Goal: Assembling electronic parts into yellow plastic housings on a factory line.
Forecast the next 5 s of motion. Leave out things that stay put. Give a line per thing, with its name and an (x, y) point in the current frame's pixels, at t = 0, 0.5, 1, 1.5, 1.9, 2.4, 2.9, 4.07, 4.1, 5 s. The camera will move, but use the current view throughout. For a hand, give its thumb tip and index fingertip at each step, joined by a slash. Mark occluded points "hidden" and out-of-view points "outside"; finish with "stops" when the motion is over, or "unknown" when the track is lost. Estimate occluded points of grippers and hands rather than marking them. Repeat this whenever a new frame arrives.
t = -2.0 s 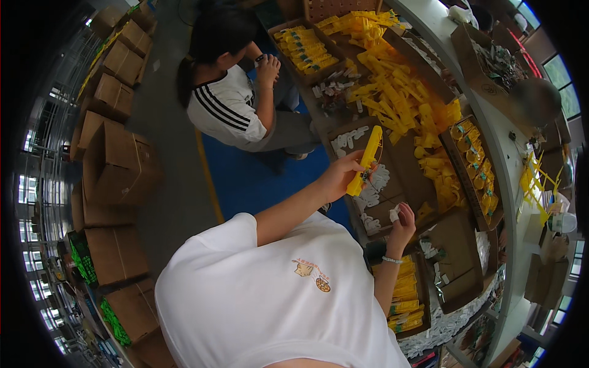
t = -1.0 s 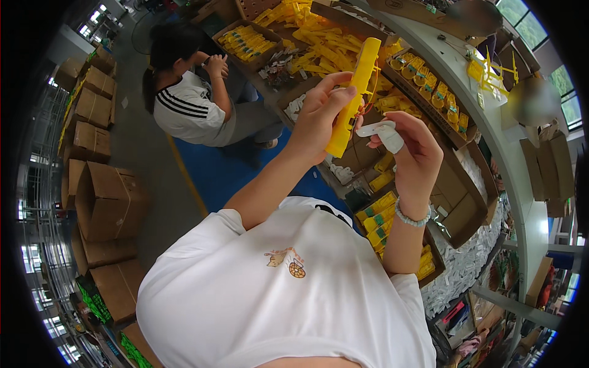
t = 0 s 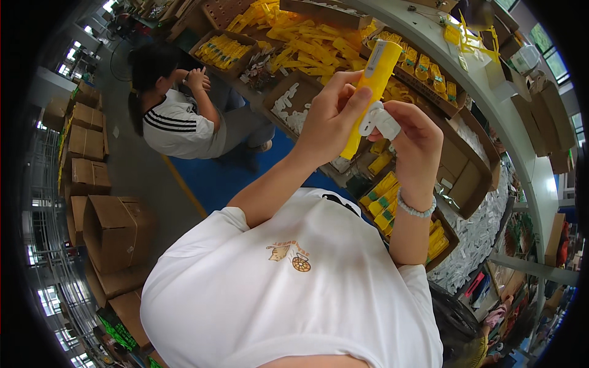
yellow housing with circuit board: (370, 98) (376, 102) (365, 95) (325, 50) (319, 56) (353, 95) (401, 134) (387, 198) (386, 200) hidden
small white plastic slider: (370, 121) (373, 126) (363, 115) (317, 60) hidden hidden hidden (378, 200) (378, 203) hidden
left hand: (368, 91)/(368, 79) (371, 97)/(373, 79) (361, 87)/(366, 79) (313, 37)/(339, 41) (302, 44)/(338, 50) (342, 76)/(372, 96) (395, 115)/(415, 135) (387, 189)/(394, 196) (387, 194)/(392, 198) (350, 203)/(361, 199)
right hand: (381, 121)/(381, 107) (385, 124)/(384, 116) (376, 114)/(373, 106) (363, 67)/(362, 57) (323, 81)/(326, 74) (346, 124)/(351, 116) (397, 164)/(396, 154) (377, 215)/(377, 209) (376, 217)/(376, 210) (424, 213)/(430, 205)

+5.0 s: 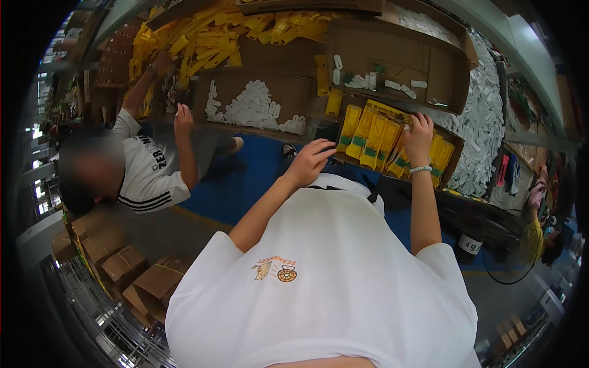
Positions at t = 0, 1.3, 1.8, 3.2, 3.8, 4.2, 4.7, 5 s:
flat yellow plastic housing: (321, 75) (321, 75) (332, 84) (341, 19) (332, 45) (338, 58) (346, 58) (353, 56)
green circuit board with wires: hidden hidden hidden (384, 43) (410, 46) (367, 83) (342, 86) (347, 85)
left hand: (325, 161)/(334, 151) (253, 93)/(258, 89) (322, 73)/(331, 73) (376, 46)/(366, 28) (344, 49)/(331, 40) (336, 49)/(338, 43) (323, 69)/(325, 42) (334, 81)/(329, 43)
right hand: (411, 127)/(413, 116) (290, 115)/(290, 108) (310, 146)/(314, 139) (400, 51)/(395, 39) (424, 52)/(419, 43) (388, 84)/(381, 74) (364, 89)/(359, 76) (372, 85)/(368, 74)

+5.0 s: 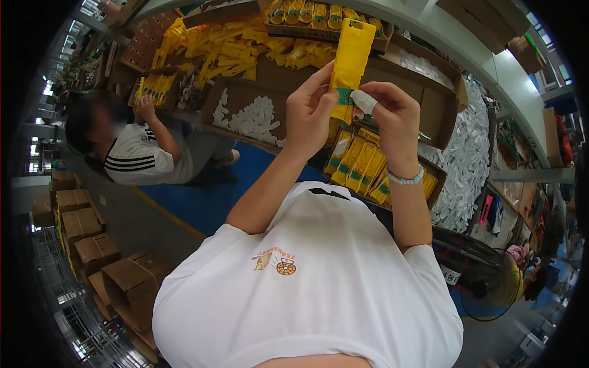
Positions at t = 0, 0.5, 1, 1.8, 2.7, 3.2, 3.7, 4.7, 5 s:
flat yellow plastic housing: (350, 72) (348, 75) (346, 68) (342, 58) (364, 86) (352, 78) (365, 79) (328, 105) (259, 93)
green circuit board with wires: (342, 97) (341, 102) (342, 97) (337, 84) (346, 125) (327, 126) (326, 132) (311, 129) (264, 117)
left hand: (332, 91)/(333, 62) (328, 94)/(330, 67) (327, 88)/(334, 63) (330, 66)/(334, 45) (340, 90)/(363, 78) (319, 84)/(359, 86) (325, 91)/(367, 88) (310, 99)/(339, 103) (260, 98)/(280, 100)
right hand: (363, 99)/(360, 90) (359, 104)/(358, 93) (361, 99)/(358, 75) (420, 81)/(419, 66) (387, 66)/(384, 42) (384, 73)/(392, 50) (406, 72)/(407, 50) (369, 91)/(372, 79) (356, 106)/(356, 100)

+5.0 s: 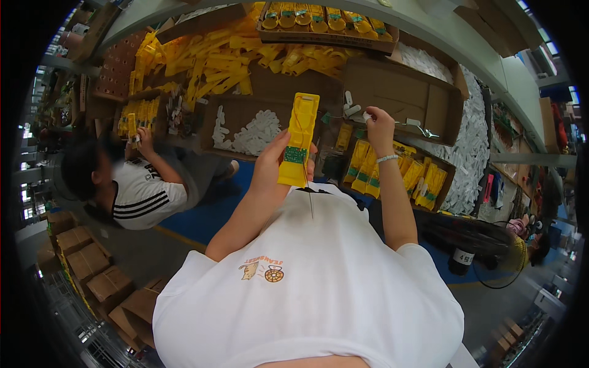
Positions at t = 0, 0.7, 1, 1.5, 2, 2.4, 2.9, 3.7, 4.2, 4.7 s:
flat yellow plastic housing: (299, 140) (233, 129) (247, 99) (249, 98) (256, 91) (265, 86) (260, 88) (249, 103) (241, 114) (249, 110)
green circuit board with wires: (295, 155) (235, 146) (249, 120) (251, 129) hidden hidden hidden (252, 118) (242, 131) (248, 135)
small white plastic slider: hidden (355, 83) (318, 116) (265, 138) (257, 132) (261, 121) (261, 121) (241, 110) (234, 124) (235, 127)
left hand: (288, 135)/(309, 132) (218, 129)/(233, 114) (232, 101)/(246, 82) (230, 107)/(243, 82) (240, 109)/(255, 89) (251, 104)/(260, 84) (247, 105)/(254, 82) (231, 100)/(253, 89) (222, 112)/(243, 101) (228, 110)/(254, 100)
right hand: (369, 115)/(368, 108) (357, 85)/(357, 81) (321, 120)/(323, 101) (276, 142)/(268, 126) (268, 135)/(265, 114) (271, 120)/(268, 102) (271, 119)/(268, 110) (278, 127)/(264, 107) (258, 141)/(240, 127) (268, 139)/(275, 95)

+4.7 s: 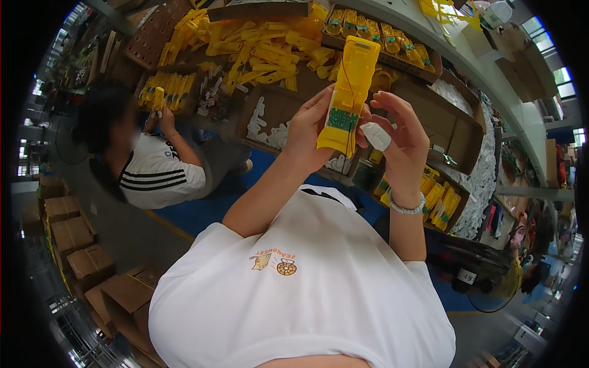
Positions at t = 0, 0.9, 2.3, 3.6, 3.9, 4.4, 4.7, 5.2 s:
flat yellow plastic housing: (349, 96) (382, 156) (451, 159) (502, 165) (489, 142) hidden hidden hidden
small white plastic slider: (329, 109) hidden (453, 177) hidden hidden hidden hidden hidden
left hand: (327, 90)/(356, 89) (369, 166)/(381, 151) (457, 167)/(456, 156) (379, 150)/(378, 146) (285, 221)/(286, 218) (353, 258)/(350, 257) (322, 273)/(318, 272) (320, 269)/(315, 269)
right hand: (368, 127)/(384, 90) (392, 165)/(398, 151) (475, 188)/(474, 182) (494, 170)/(500, 165) (493, 146)/(499, 142) unknown

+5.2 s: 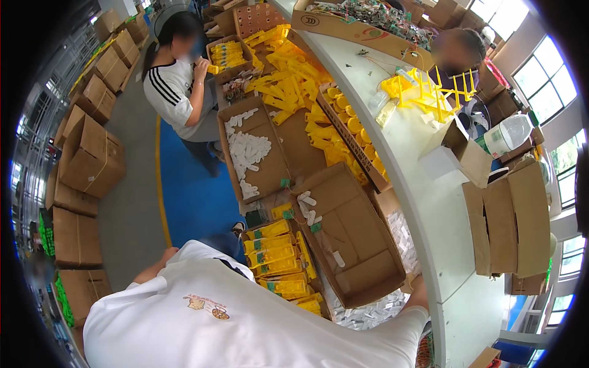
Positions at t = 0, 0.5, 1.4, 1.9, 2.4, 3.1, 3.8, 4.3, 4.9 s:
green circuit board with wires: hidden hidden hidden hidden (286, 211) (294, 250) (295, 188) (244, 190) (248, 243)
flared yellow plastic housing: hidden hidden hidden hidden hidden hidden (269, 92) (261, 171) (259, 208)
left hand: (181, 254)/(180, 253) (193, 244)/(192, 242) (205, 203)/(208, 200) (112, 160)/(116, 157) (127, 140)/(128, 132) (280, 97)/(294, 92) (258, 96)/(260, 94) (233, 197)/(251, 182) (240, 235)/(252, 220)

